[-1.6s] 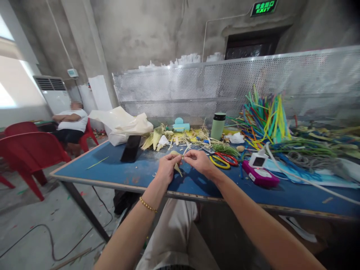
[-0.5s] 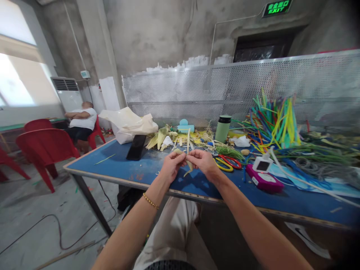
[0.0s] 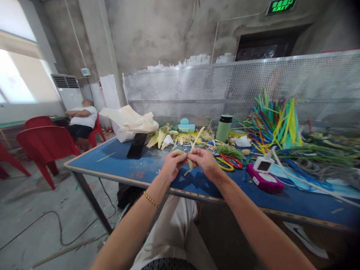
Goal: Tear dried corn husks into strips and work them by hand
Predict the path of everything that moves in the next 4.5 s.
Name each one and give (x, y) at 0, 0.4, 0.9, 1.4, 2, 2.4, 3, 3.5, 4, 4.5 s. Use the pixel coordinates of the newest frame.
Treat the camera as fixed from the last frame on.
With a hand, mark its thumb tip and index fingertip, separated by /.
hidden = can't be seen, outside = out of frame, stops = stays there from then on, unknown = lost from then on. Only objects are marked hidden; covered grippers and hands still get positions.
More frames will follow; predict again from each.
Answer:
left hand: (188, 155)/(187, 156) (189, 155)/(188, 153) (184, 153)/(182, 152) (189, 157)/(186, 155) (186, 154)/(183, 153) (188, 155)/(185, 154) (192, 158)/(192, 159) (194, 161)/(191, 162) (191, 158)/(190, 159) (190, 158)/(189, 158)
right hand: (187, 155)/(190, 157) (187, 155)/(190, 156) (188, 154)/(191, 162) (187, 159)/(189, 164) (186, 160)/(189, 164) (195, 149)/(195, 157) (189, 152)/(192, 158) (191, 151)/(195, 158) (193, 149)/(193, 156) (190, 156)/(191, 159)

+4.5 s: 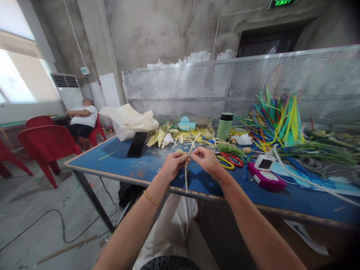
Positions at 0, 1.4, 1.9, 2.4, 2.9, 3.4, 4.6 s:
left hand: (191, 156)/(190, 157) (191, 156)/(188, 158) (190, 156)/(189, 156) (194, 165)/(193, 165) (195, 160)/(191, 161) (196, 165)/(192, 164) (192, 156)/(188, 157)

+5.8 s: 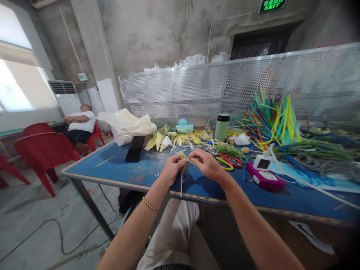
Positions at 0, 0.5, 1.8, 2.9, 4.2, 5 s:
right hand: (191, 158)/(190, 161) (190, 159)/(189, 161) (184, 162)/(187, 167) (185, 162)/(187, 168) (187, 157)/(188, 159) (187, 158)/(188, 161)

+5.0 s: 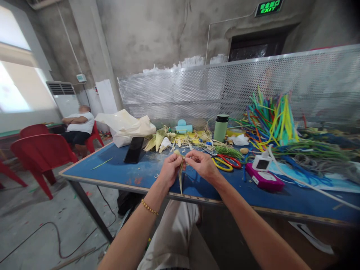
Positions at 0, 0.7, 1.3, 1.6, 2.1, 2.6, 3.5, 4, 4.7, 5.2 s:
left hand: (186, 157)/(182, 163) (186, 157)/(185, 162) (186, 158)/(185, 157) (186, 158)/(185, 157) (186, 158)/(185, 158) (189, 161)/(186, 164) (192, 165)/(190, 167) (190, 161)/(189, 163) (194, 167)/(189, 168) (188, 160)/(185, 162)
right hand: (186, 159)/(187, 162) (191, 153)/(188, 154) (188, 158)/(188, 159) (188, 158)/(188, 159) (189, 157)/(188, 158) (189, 157)/(188, 159) (188, 157)/(188, 159) (187, 156)/(189, 159) (187, 159)/(188, 161) (189, 155)/(186, 159)

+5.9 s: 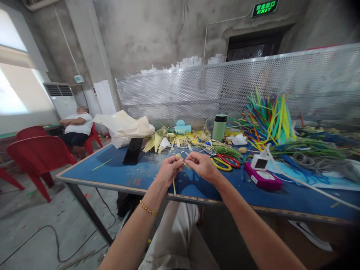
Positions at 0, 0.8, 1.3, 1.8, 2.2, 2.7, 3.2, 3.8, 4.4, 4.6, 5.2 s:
left hand: (186, 161)/(181, 164) (188, 160)/(186, 161) (184, 158)/(184, 164) (185, 158)/(184, 165) (186, 161)/(186, 162) (189, 162)/(188, 164) (190, 164)/(188, 168) (187, 160)/(188, 166) (187, 161)/(187, 164) (182, 158)/(182, 163) (183, 159)/(183, 163)
right hand: (186, 161)/(187, 165) (188, 160)/(186, 163) (187, 159)/(187, 165) (187, 160)/(187, 165) (189, 158)/(188, 161) (188, 156)/(189, 160) (189, 156)/(192, 161) (189, 155)/(192, 160) (191, 153)/(193, 157) (188, 156)/(189, 164) (185, 161)/(185, 165)

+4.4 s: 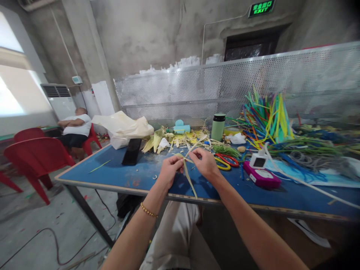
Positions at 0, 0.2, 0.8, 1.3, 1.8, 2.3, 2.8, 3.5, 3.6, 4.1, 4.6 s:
right hand: (190, 153)/(192, 157) (187, 156)/(188, 163) (184, 161)/(184, 165) (185, 161)/(185, 164) (183, 162)/(183, 165) (183, 163)/(184, 167) (185, 159)/(183, 159) (185, 160)/(185, 162) (185, 160)/(184, 162) (185, 159)/(186, 161) (186, 156)/(188, 162)

